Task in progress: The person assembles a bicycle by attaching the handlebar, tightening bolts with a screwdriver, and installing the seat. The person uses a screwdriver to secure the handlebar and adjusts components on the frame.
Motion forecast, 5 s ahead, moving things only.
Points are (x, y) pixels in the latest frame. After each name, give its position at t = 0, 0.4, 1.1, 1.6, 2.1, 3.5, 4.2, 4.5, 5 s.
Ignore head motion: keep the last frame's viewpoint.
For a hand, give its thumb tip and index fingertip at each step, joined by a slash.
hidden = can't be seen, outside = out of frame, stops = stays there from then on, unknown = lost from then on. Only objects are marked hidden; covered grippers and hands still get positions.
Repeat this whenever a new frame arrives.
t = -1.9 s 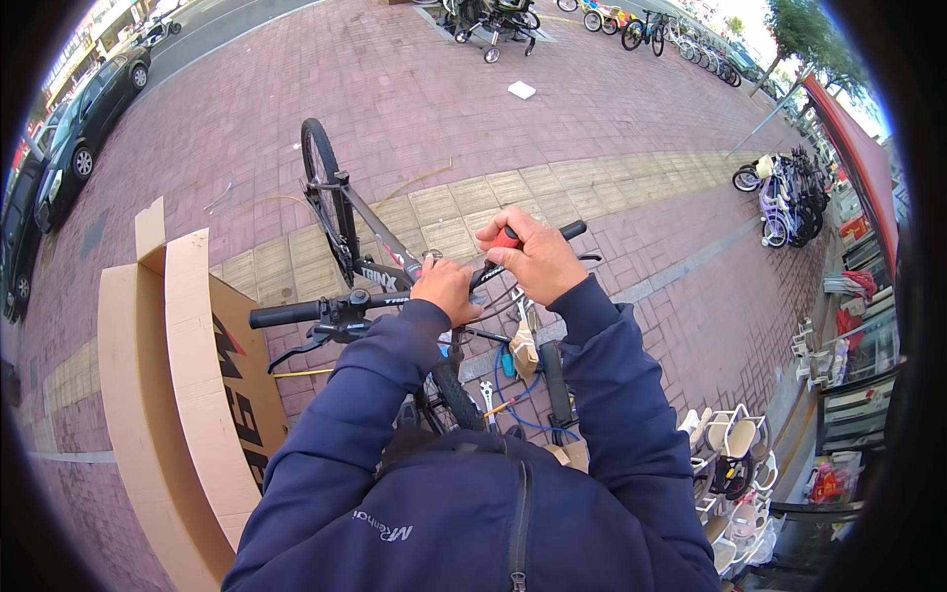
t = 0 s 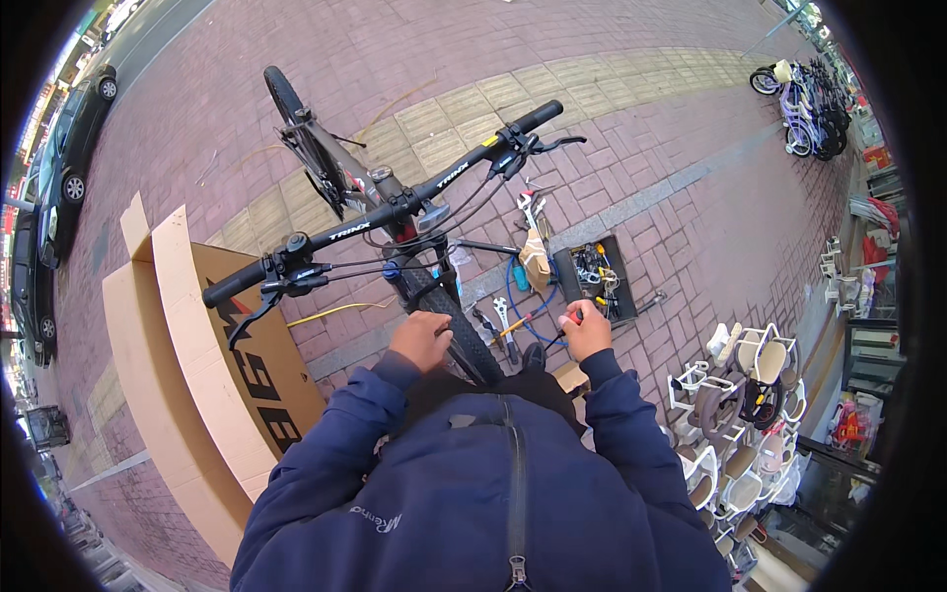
dark grey mountain bicycle: (400, 222) (375, 223) (406, 248) (404, 253) (417, 251) (441, 269) (367, 231) (378, 215) (375, 224)
red-handled screwdriver: (573, 317) (546, 340) (528, 324) (537, 325) stops
yellow T-handle hex wrench: hidden hidden hidden hidden hidden hidden (592, 379) (595, 308) (573, 298)
left hand: (450, 335)/(449, 321) (488, 323)/(479, 310) (425, 339)/(409, 342) (437, 337)/(415, 346) (443, 334)/(421, 341) (446, 316)/(430, 317) (469, 320)/(459, 320) (338, 247)/(312, 235) (249, 252)/(254, 277)
right hand: (562, 319)/(572, 309) (536, 351)/(542, 343) (513, 363)/(520, 364) (480, 386)/(482, 392) (493, 387)/(495, 393) (535, 432)/(536, 437) (585, 381)/(591, 386) (582, 308)/(587, 314) (564, 305)/(572, 307)

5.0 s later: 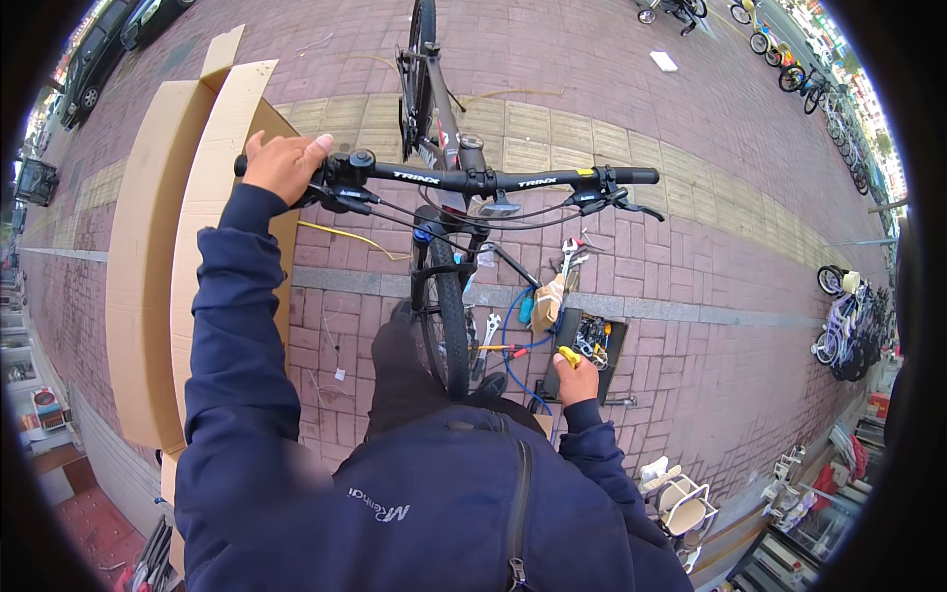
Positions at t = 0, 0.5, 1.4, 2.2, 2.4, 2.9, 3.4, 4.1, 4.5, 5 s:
dark grey mountain bicycle: (453, 185) (406, 161) (370, 127) (379, 121) (377, 113) (386, 117) stops
yellow T-handle hex wrench: (568, 355) (693, 232) (592, 99) (603, 107) (586, 95) (590, 96) (587, 90) (594, 98) stops
left hand: (327, 136)/(315, 161) (289, 113)/(293, 120) (247, 125)/(254, 138) (259, 118)/(266, 129) (247, 118)/(249, 135) (245, 127)/(239, 147) (239, 132)/(233, 158) stops
right hand: (558, 356)/(562, 361) (677, 213)/(681, 224) (575, 94)/(593, 100) (586, 103)/(603, 109) (573, 93)/(589, 97) (576, 92)/(591, 96) (572, 85)/(588, 90) (580, 92)/(595, 98) stops

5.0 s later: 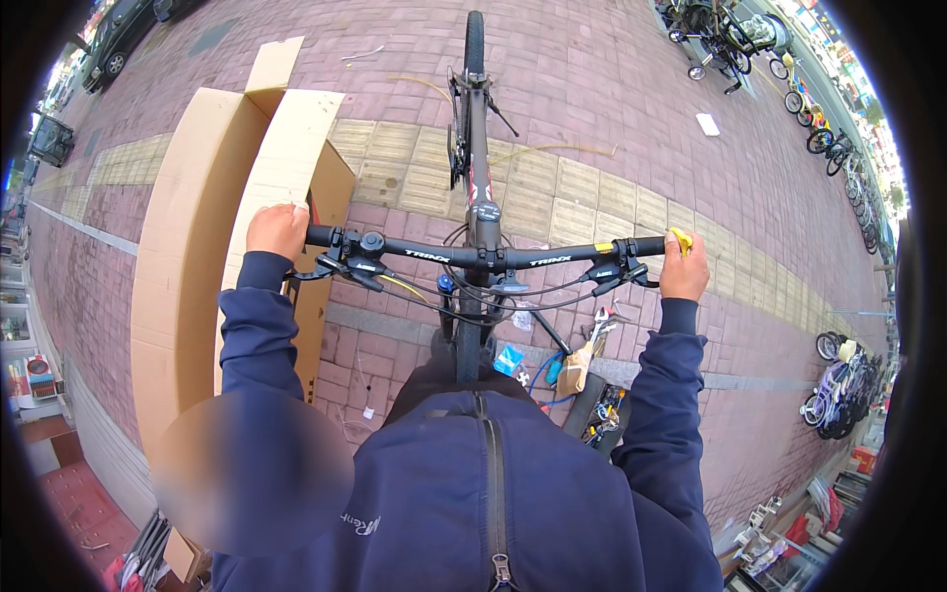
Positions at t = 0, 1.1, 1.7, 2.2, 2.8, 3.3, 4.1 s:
yellow T-handle hex wrench: (682, 240) (705, 253) stops
left hand: (304, 209)/(291, 224) (256, 223)/(277, 232) stops
right hand: (671, 232)/(681, 234) (692, 243)/(690, 252) stops

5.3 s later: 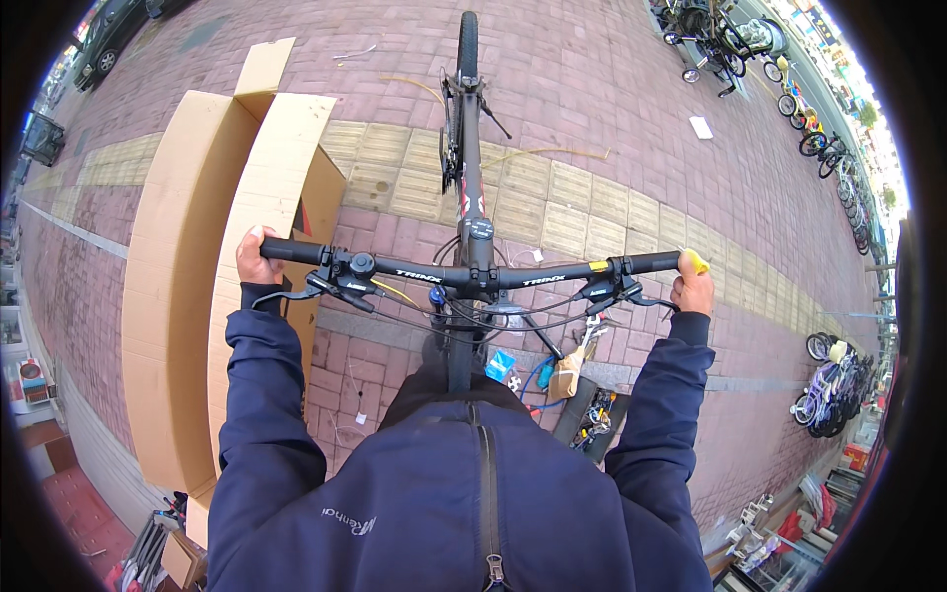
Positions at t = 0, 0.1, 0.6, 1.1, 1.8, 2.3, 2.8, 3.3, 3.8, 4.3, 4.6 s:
yellow T-handle hex wrench: (697, 263) (697, 261) (696, 261) (597, 341) (698, 261) (698, 262) (705, 269) (649, 234) (678, 337) (547, 249) (538, 243)
left hand: (252, 227)/(269, 235) (252, 225)/(270, 233) (246, 238)/(261, 233) (378, 360)/(378, 352) (261, 235)/(264, 225) (261, 234)/(264, 225) (250, 229)/(240, 218) (484, 227)/(478, 211) (481, 232)/(475, 215) (477, 201)/(480, 212) (470, 206)/(471, 224)
right hand: (685, 250)/(683, 264) (684, 248)/(682, 261) (685, 252)/(682, 255) (596, 331)/(603, 329) (680, 258)/(683, 252) (680, 260)/(684, 253) (690, 259)/(693, 260) (636, 232)/(634, 220) (699, 333)/(681, 330) (565, 247)/(546, 245) (555, 239)/(537, 239)

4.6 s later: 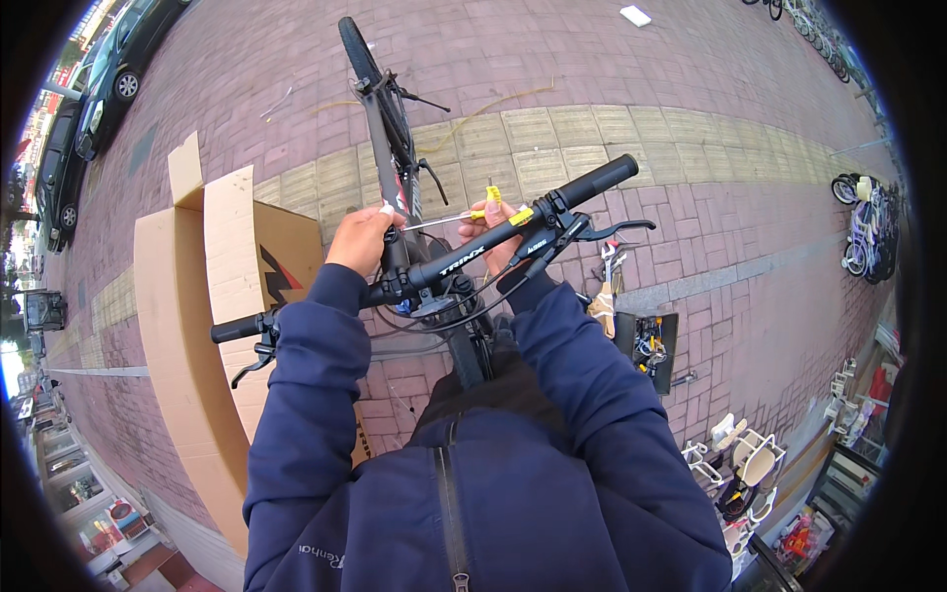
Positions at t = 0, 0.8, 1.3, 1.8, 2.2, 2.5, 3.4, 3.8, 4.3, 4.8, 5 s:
left hand: (388, 210)/(400, 226) (425, 230)/(423, 228) (422, 224)/(421, 232) (419, 231)/(416, 233) (413, 235)/(410, 233) (412, 233)/(407, 231) (417, 232)/(416, 236) (429, 231)/(423, 235) stops
right hand: (493, 200)/(476, 208) (493, 192)/(475, 207) (488, 218)/(490, 184) (494, 207)/(486, 182) (479, 196)/(468, 217) (468, 209)/(468, 199) (489, 214)/(491, 184) (506, 207)/(498, 191) (506, 203)/(494, 193) (511, 208)/(498, 194) (499, 225)/(496, 197)

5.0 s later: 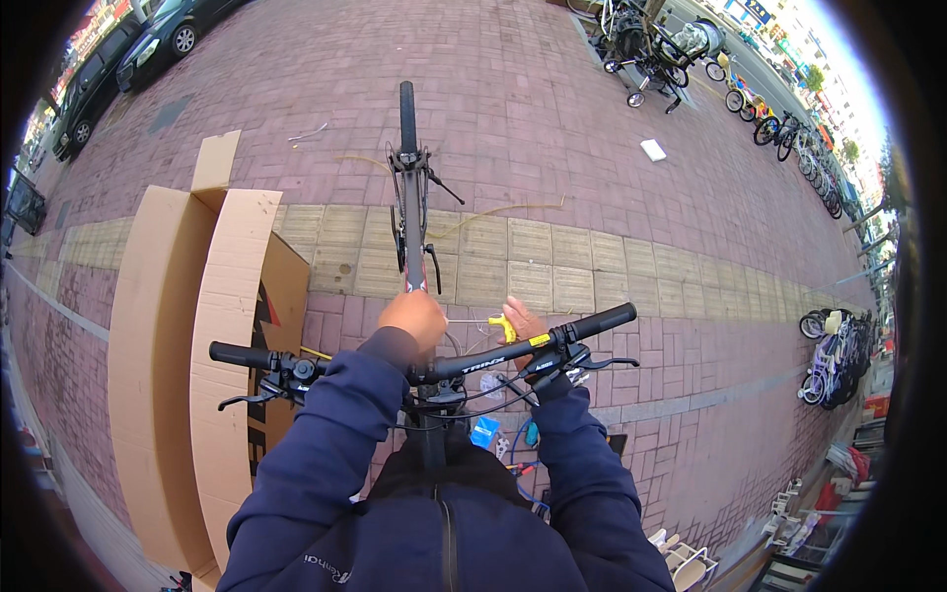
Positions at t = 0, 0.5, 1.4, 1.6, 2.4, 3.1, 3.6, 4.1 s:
dark grey mountain bicycle: (419, 326) (417, 325) (419, 322) (418, 324) (417, 326) (399, 334) stops
yellow T-handle hex wrench: (494, 321) (494, 317) (491, 313) (489, 314) (485, 322) (656, 312) (357, 281) (366, 302)
left hand: (439, 321)/(432, 325) (438, 320)/(432, 323) (442, 318)/(434, 321) (440, 319)/(434, 322) (439, 317)/(428, 325) (422, 323)/(423, 293) (351, 288)/(354, 286) (356, 306)/(361, 307)
right hand: (502, 333)/(506, 307) (514, 314)/(498, 306) (496, 321)/(508, 291) (497, 317)/(502, 294) (494, 302)/(495, 331) (641, 328)/(634, 335) (452, 267)/(459, 271) (466, 277)/(471, 285)

